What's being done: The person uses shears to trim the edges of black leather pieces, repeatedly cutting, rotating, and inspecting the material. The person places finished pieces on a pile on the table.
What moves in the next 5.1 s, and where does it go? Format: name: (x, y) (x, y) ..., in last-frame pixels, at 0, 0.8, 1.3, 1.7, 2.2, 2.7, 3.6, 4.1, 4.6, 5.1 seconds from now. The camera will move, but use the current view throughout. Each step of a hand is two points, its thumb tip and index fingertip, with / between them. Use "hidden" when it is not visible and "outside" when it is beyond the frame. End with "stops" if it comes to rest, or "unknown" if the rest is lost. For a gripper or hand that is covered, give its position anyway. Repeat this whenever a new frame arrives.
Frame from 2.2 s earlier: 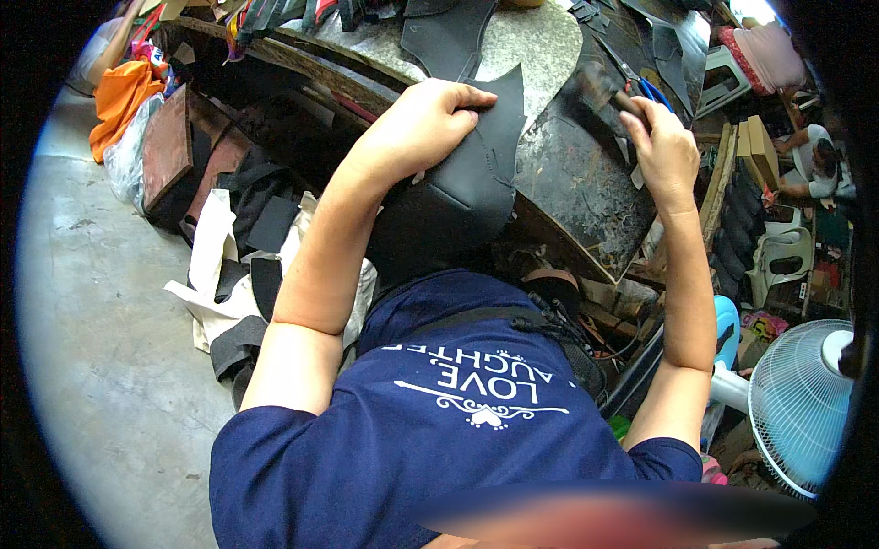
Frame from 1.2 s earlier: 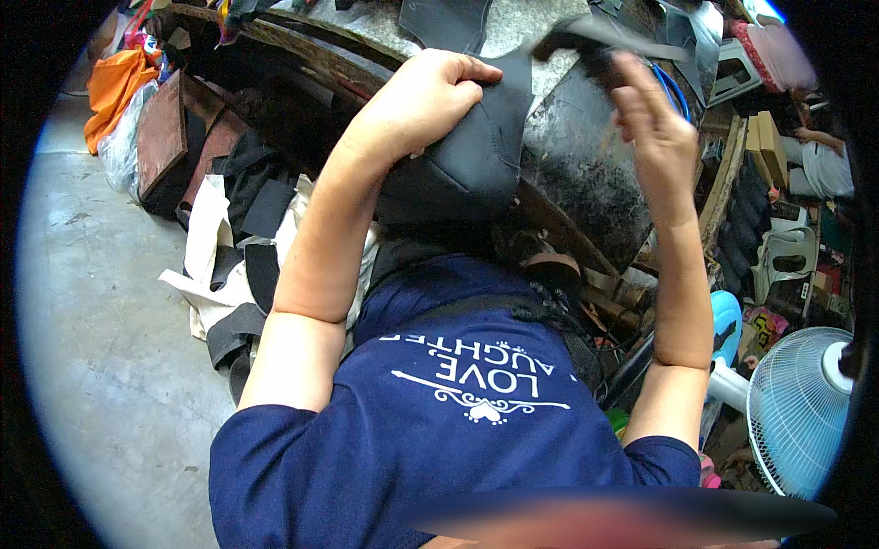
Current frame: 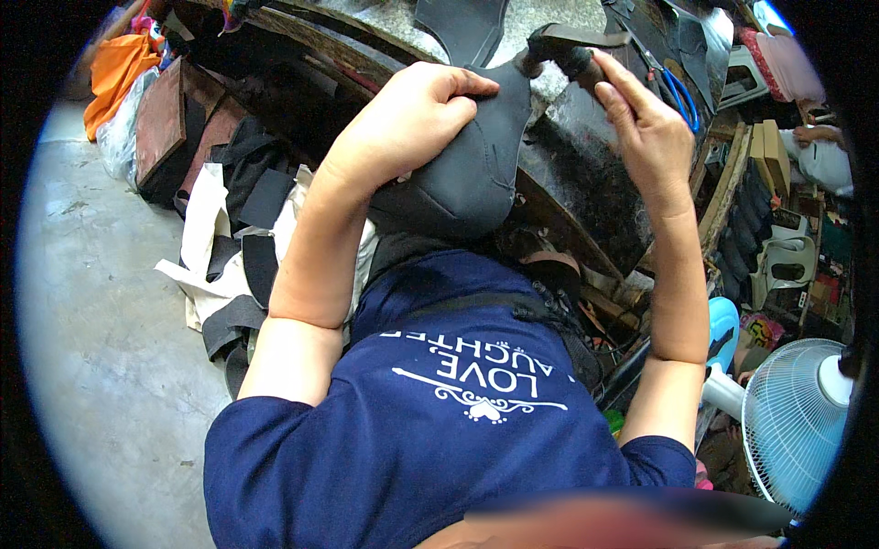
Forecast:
wooden-handled cobbler's hammer: (588, 69) (637, 117) (637, 117) (637, 117) (637, 117) (637, 117) (605, 92) (646, 86) (591, 120) (623, 132)
stitched black leather shoe upper: (464, 162) (480, 130) (501, 139) (511, 142) (493, 145) (471, 91) (428, 54) (400, 41) (395, 35) (395, 31)
left hand: (462, 103)/(489, 85) (451, 77)/(469, 45) (453, 80)/(455, 34) (468, 94)/(441, 34) (426, 64)/(393, 24) (510, 158)/(502, 92) (470, 86)/(463, 90) (443, 72)/(429, 63) (426, 62)/(410, 55) (426, 60)/(414, 50)
right hand: (600, 86)/(599, 57) (605, 121)/(608, 78) (551, 157)/(545, 144) (596, 117)/(572, 137) (549, 235)/(532, 191) (574, 144)/(571, 112) (621, 119)/(620, 75) (627, 123)/(632, 77) (606, 141)/(602, 102) (623, 156)/(623, 119)

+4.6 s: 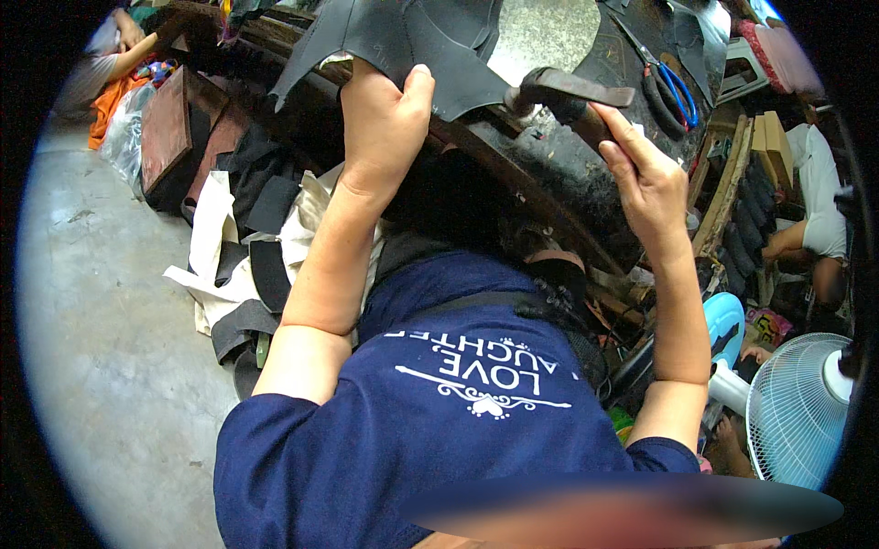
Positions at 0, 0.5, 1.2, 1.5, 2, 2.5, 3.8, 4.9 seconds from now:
wooden-handled cobbler's hammer: (586, 119) (619, 130) (621, 137) stops
stitched black leather shoe upper: (391, 41) (391, 38) (693, 115) (763, 36) hidden hidden hidden hidden
stitched black leather shoe upper with white markings: (464, 19) (464, 19) (464, 19) (464, 19) (464, 19) outside outside (473, 78)
left hand: (421, 69)/(406, 62) (421, 67)/(409, 56) (591, 184)/(584, 131) (580, 126)/(588, 91) (583, 130)/(581, 101) (496, 27)/outside outside (379, 147)/(398, 97)
right hand: (602, 140)/(596, 101) (620, 154)/(619, 117) (706, 133)/(711, 88) unknown

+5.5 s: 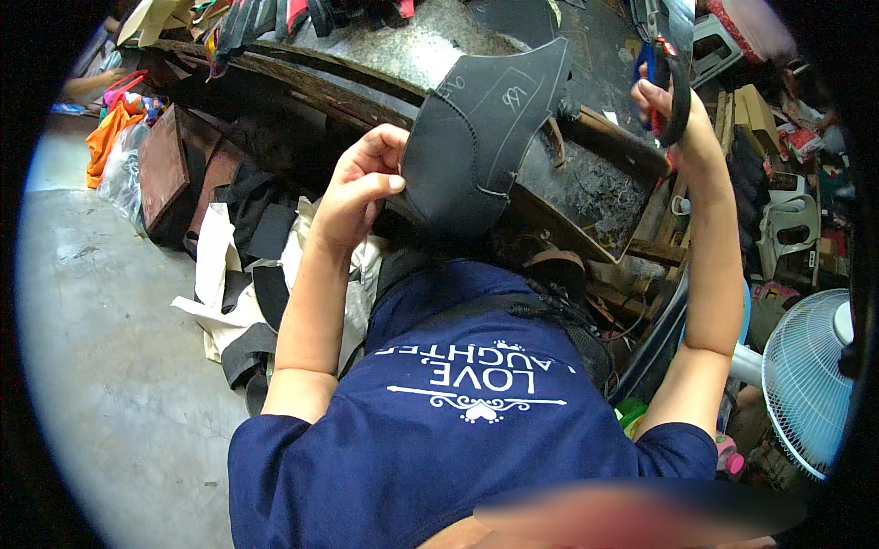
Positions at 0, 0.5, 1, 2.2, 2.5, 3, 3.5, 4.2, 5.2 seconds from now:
stitched black leather shoe upper with white markings: (474, 144) (504, 158) (445, 164) (413, 183) (411, 186) (440, 200) (459, 215) (467, 226) (443, 155)
shears with blue and black handles: (659, 66) (586, 99) (593, 183) (582, 205) (590, 211) (602, 150) (596, 168) (592, 175) (580, 105)
left hand: (397, 186)/(413, 148) (495, 142)/(480, 74) (475, 113)/(475, 81) (454, 121)/(485, 88) (455, 127)/(488, 92) (482, 149)/(505, 103) (498, 162)/(522, 102) (504, 167)/(520, 108) (397, 202)/(436, 95)
right hand: (637, 84)/(632, 73) (538, 138)/(555, 101) (617, 207)/(590, 195) (630, 235)/(599, 226) (624, 243)/(603, 220) (634, 175)/(593, 167) (608, 201)/(588, 183) (603, 209)/(586, 187) (539, 162)/(542, 116)

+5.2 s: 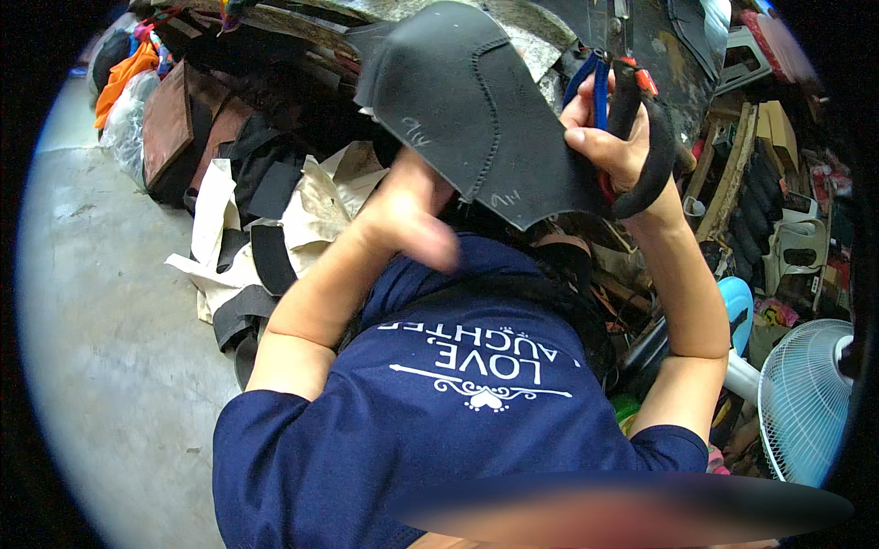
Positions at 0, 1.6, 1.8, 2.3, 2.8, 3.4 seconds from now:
stitched black leather shoe upper with white markings: (467, 117) (307, 79) (308, 76) (315, 80) (253, 182) (409, 139)
shears with blue and black handles: (621, 82) (516, 161) (514, 159) (529, 156) (636, 135) (612, 160)
left hand: (414, 159)/(465, 53) (293, 122)/(313, 86) (296, 122)/(319, 86) (299, 127)/(323, 89) (195, 200)/(167, 152) (488, 91)/(484, 77)
right hand: (567, 137)/(573, 91) (533, 224)/(523, 171) (540, 223)/(526, 162) (536, 222)/(539, 154) (696, 196)/(626, 159) (659, 207)/(598, 177)

